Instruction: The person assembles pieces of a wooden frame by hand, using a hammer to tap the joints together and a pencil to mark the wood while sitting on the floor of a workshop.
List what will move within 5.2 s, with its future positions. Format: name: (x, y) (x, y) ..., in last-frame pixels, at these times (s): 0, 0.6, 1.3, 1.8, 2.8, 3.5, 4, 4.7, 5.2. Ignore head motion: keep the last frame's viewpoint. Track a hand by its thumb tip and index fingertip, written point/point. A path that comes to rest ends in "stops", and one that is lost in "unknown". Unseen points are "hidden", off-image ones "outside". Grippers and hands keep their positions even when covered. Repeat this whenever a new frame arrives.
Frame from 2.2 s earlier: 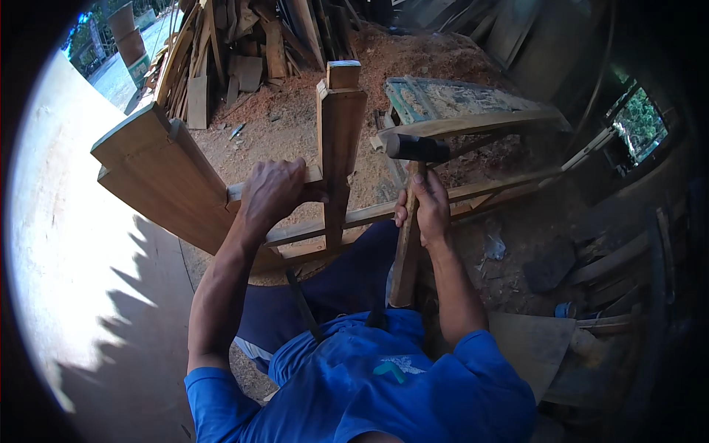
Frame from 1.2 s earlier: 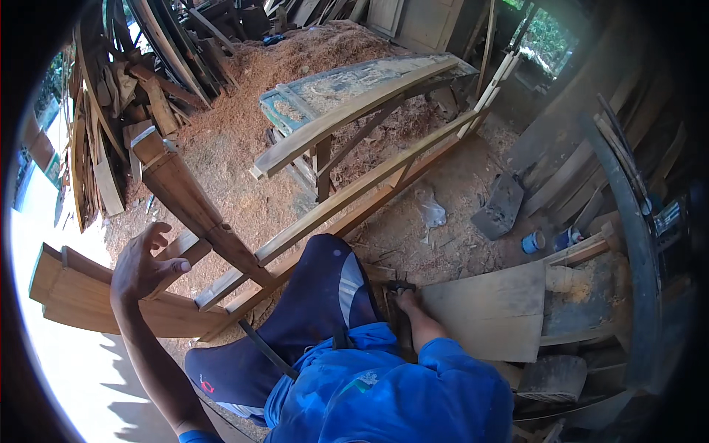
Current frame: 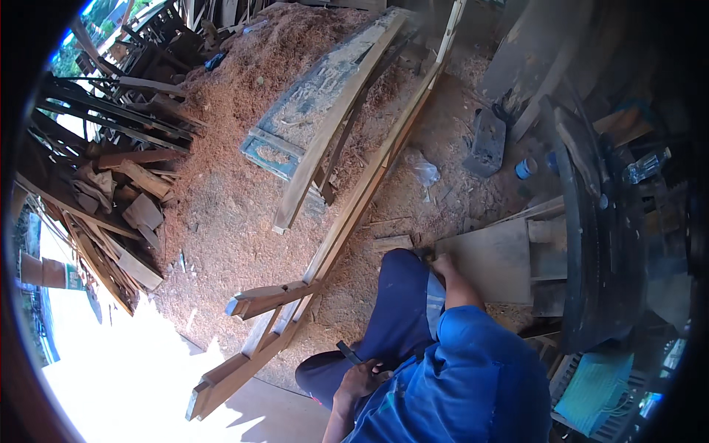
hammer with wooden handle: (428, 257) (421, 266) (423, 144) (408, 128) (439, 168) (457, 93) (479, 18) outside outside
left hand: (388, 374)/(376, 366) (376, 386)/(368, 382) (358, 205)/(344, 204) (357, 208)/(344, 208) (354, 226)/(341, 223) (377, 130)/(373, 136) (401, 24)/(392, 24) (439, 16)/(432, 17) (446, 31)/(439, 31)
right hand: (426, 260)/(431, 258) (418, 288)/(427, 283) (417, 156)/(424, 150) (405, 143)/(412, 139) (428, 169)/(431, 175) (446, 95)/(451, 102) (469, 23)/(476, 34) outside outside

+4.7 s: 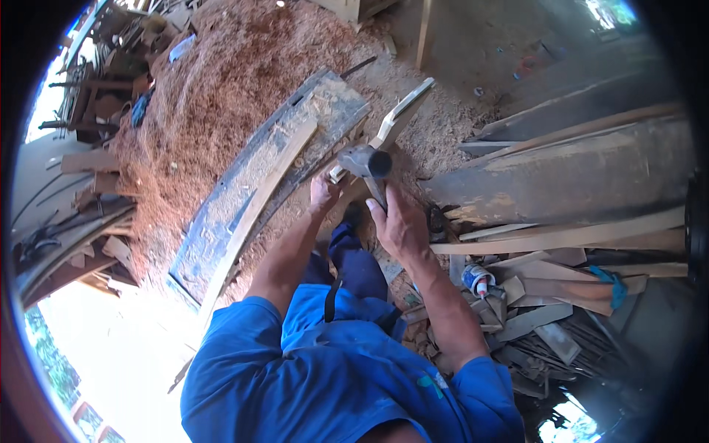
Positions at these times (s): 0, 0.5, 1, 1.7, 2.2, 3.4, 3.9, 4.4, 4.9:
hammer with wooden handle: (376, 186) (362, 195) (454, 132) (319, 137) (260, 140) stops
long wooden plank with mortise: (250, 216) (250, 216) (250, 216) (250, 216) (250, 216) (271, 229) (269, 260) (270, 266) (272, 266)
left hand: (348, 177)/(342, 168) (357, 191)/(350, 182) (360, 191)/(353, 175) (368, 195)/(339, 174) (371, 186)/(350, 171) (245, 250)/(254, 252) (241, 285)/(245, 285) (242, 291)/(246, 290) (244, 291)/(247, 291)
right hand: (370, 202)/(384, 181) (366, 208)/(375, 190) (441, 136)/(453, 131) (337, 141)/(326, 124) (275, 136)/(261, 132) (325, 172)/(295, 170) (338, 180)/(317, 183) (341, 190)/(318, 191) (346, 198)/(329, 189)

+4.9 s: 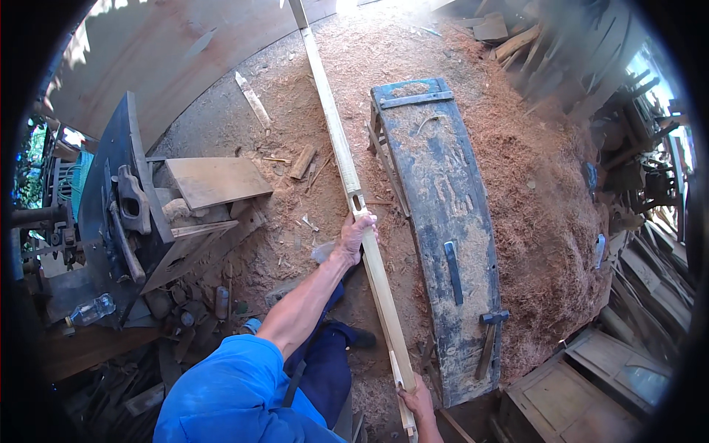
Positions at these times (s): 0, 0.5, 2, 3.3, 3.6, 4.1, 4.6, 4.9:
long wooden plank with mortise: (360, 210) (363, 210) (383, 208) (351, 186) (370, 234) (379, 209) (404, 203) (413, 200)
left hand: (374, 220)/(369, 216) (372, 218)/(368, 216) (382, 216)/(377, 213) (367, 207)/(369, 217) (366, 196)/(368, 209) (384, 207)/(382, 211) (396, 201)/(391, 201) (406, 198)/(396, 202)
right hand: (396, 391)/(411, 373) (395, 409)/(418, 386) (401, 404)/(416, 390) (404, 408)/(424, 391) (399, 410)/(415, 401) (408, 383)/(424, 363) (421, 387)/(431, 374) (427, 387)/(436, 373)

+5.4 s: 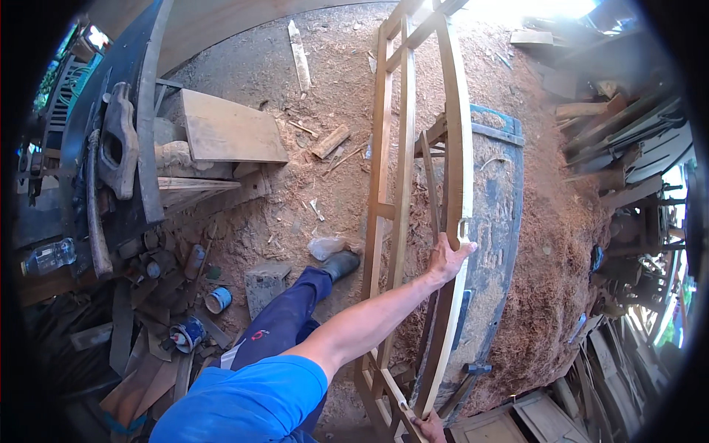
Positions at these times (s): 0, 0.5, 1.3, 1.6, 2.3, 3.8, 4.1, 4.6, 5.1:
long wooden plank with mortise: (461, 235) (437, 275) (415, 293) (435, 316) (429, 318) (430, 312) (433, 310) (439, 308) (417, 334)
dark pencil: hidden hidden hidden hidden hidden (380, 409) (406, 388) (409, 384) (406, 423)
left hand: (472, 243)/(446, 238) (438, 347)/(427, 322) (388, 413)/(391, 393) (374, 410)/(383, 409) (393, 403)/(401, 389) (402, 386)/(411, 375) (406, 386)/(413, 372) (410, 386)/(417, 369) (400, 390)/(405, 381)
right hand: (414, 420)/(422, 409) (405, 421)/(417, 408) (383, 424)/(391, 420) (386, 422)/(393, 420) (384, 421)/(391, 421) (392, 406)/(386, 405) (387, 409)/(392, 410) (388, 405)/(392, 407) (404, 425)/(406, 420)

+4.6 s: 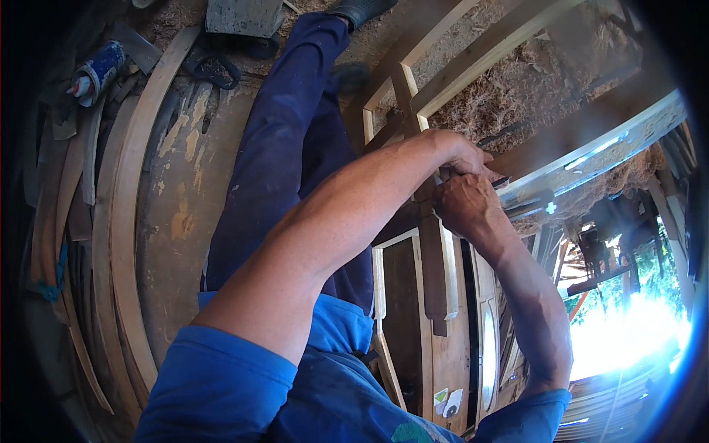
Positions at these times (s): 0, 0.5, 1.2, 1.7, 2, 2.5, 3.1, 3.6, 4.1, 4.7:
long wooden plank with mortise: (609, 124) (551, 118) (599, 139) (597, 141) (596, 127) (537, 117) (555, 120) (543, 131) (521, 107) (566, 111)
dark pencil: (498, 183) (442, 236) (433, 217) (436, 218) (439, 227) (458, 203) (481, 173) (484, 175) (456, 219) (490, 178)
left hand: (501, 188)/(487, 155) (499, 192)/(476, 167) (508, 194)/(481, 174) (508, 191)/(482, 174) (508, 195)/(481, 176) (496, 168)/(469, 160) (501, 171)/(476, 156) (502, 174)/(477, 163) (485, 166)/(467, 153) (491, 181)/(469, 150)
right hand: (445, 201)/(446, 204) (439, 239)/(441, 230) (436, 222)/(434, 209) (438, 222)/(437, 212) (439, 233)/(439, 223) (442, 206)/(441, 209) (436, 193)/(432, 189) (442, 201)/(436, 193) (469, 227)/(462, 222) (437, 191)/(437, 192)

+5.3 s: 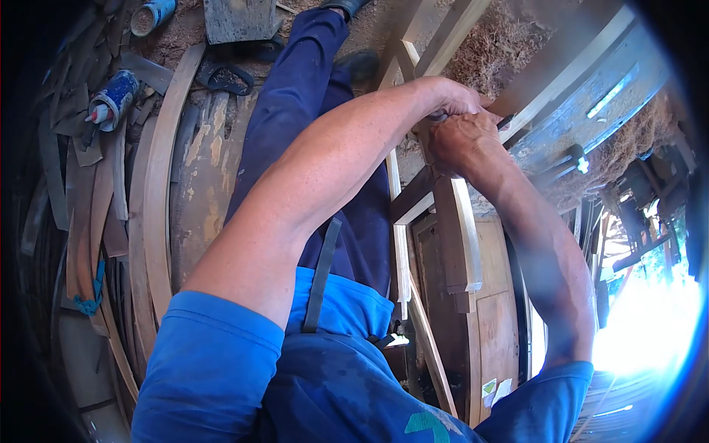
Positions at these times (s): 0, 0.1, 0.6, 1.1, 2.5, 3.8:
long wooden plank with mortise: (578, 50) (580, 48) (574, 56) (543, 40) (606, 69) (581, 57)
dark pencil: (502, 123) (503, 122) (495, 125) (479, 199) (471, 175) (525, 137)
left hand: (491, 133)/(493, 121) (495, 133)/(493, 120) (510, 138)/(500, 120) (502, 140)/(488, 125) (522, 140)/(504, 128) (503, 140)/(502, 124)
right hand: (450, 158)/(448, 151) (449, 164)/(446, 150) (444, 160)/(445, 148) (480, 197)/(476, 197) (470, 174)/(477, 173) (472, 153)/(477, 158)

